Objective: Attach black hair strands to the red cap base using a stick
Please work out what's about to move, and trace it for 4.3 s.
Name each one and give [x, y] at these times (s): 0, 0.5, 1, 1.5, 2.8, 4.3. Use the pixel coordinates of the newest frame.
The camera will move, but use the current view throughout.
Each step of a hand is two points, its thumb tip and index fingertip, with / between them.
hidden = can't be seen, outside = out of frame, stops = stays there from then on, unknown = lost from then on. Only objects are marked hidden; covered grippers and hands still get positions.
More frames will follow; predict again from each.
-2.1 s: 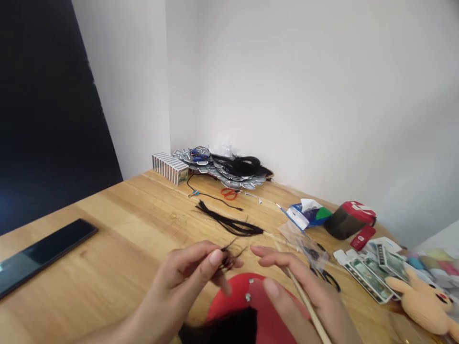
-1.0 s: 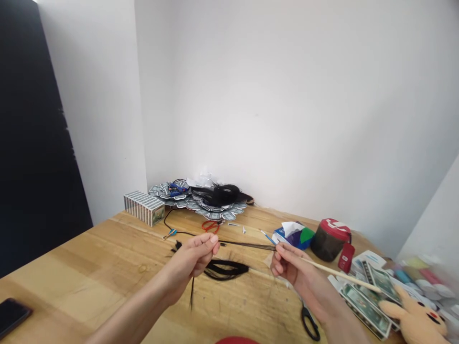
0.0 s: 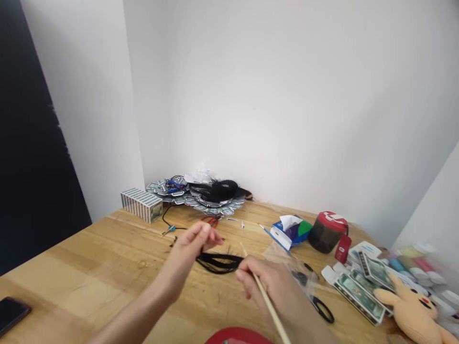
long wooden stick: [268, 300] [295, 296] [258, 301] [265, 299] [301, 272] [299, 274]
thin lock of black hair: [217, 235] [245, 262] [232, 264] [239, 270] [174, 204] [270, 286]
left hand: [213, 222]/[211, 239] [240, 260]/[237, 283] [233, 264]/[232, 285] [234, 264]/[232, 286] [162, 199]/[164, 205] [266, 280]/[258, 308]
right hand: [243, 266]/[246, 288] [259, 255]/[261, 273] [245, 272]/[234, 257] [245, 268]/[241, 277] [286, 244]/[289, 249] [272, 248]/[271, 245]

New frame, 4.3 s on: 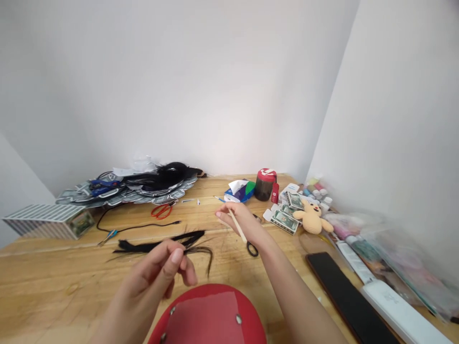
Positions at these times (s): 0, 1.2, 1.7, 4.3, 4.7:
long wooden stick: [238, 226] [242, 214] [248, 213] [195, 230] [202, 251]
thin lock of black hair: [196, 249] [284, 284] [208, 206] [223, 258] [168, 227]
left hand: [185, 248]/[189, 272] [276, 275]/[284, 293] [186, 198]/[185, 213] [216, 271]/[229, 272] [146, 227]/[158, 239]
right hand: [215, 214]/[215, 213] [227, 203]/[227, 198] [236, 204]/[236, 199] [181, 252]/[183, 240] [204, 223]/[206, 219]

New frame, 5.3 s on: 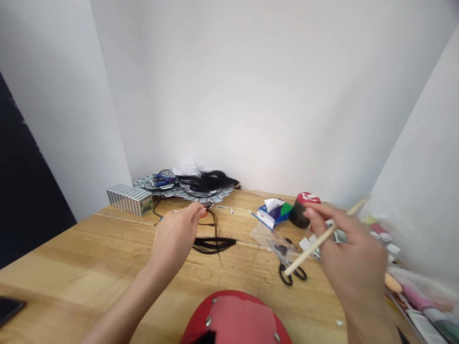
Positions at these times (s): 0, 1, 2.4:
long wooden stick: [325, 236] [249, 268] [276, 283]
thin lock of black hair: [212, 214] [232, 242] [240, 246]
left hand: [202, 212]/[204, 218] [229, 225]/[234, 217] [240, 240]/[237, 261]
right hand: [308, 213]/[303, 207] [239, 242]/[235, 254] [242, 239]/[243, 251]

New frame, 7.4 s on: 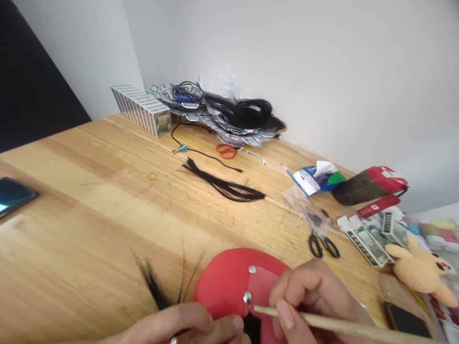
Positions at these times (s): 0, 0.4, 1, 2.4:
long wooden stick: hidden [376, 313] [403, 303] [390, 277]
thin lock of black hair: hidden [221, 283] [240, 297] [238, 307]

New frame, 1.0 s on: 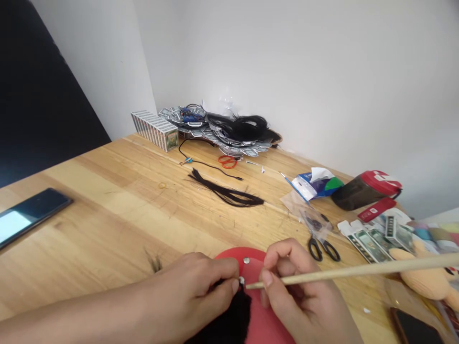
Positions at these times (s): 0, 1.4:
long wooden stick: [355, 270] [347, 252]
left hand: [237, 280]/[236, 303] [233, 291]/[231, 295]
right hand: [261, 266]/[268, 279] [261, 257]/[267, 269]

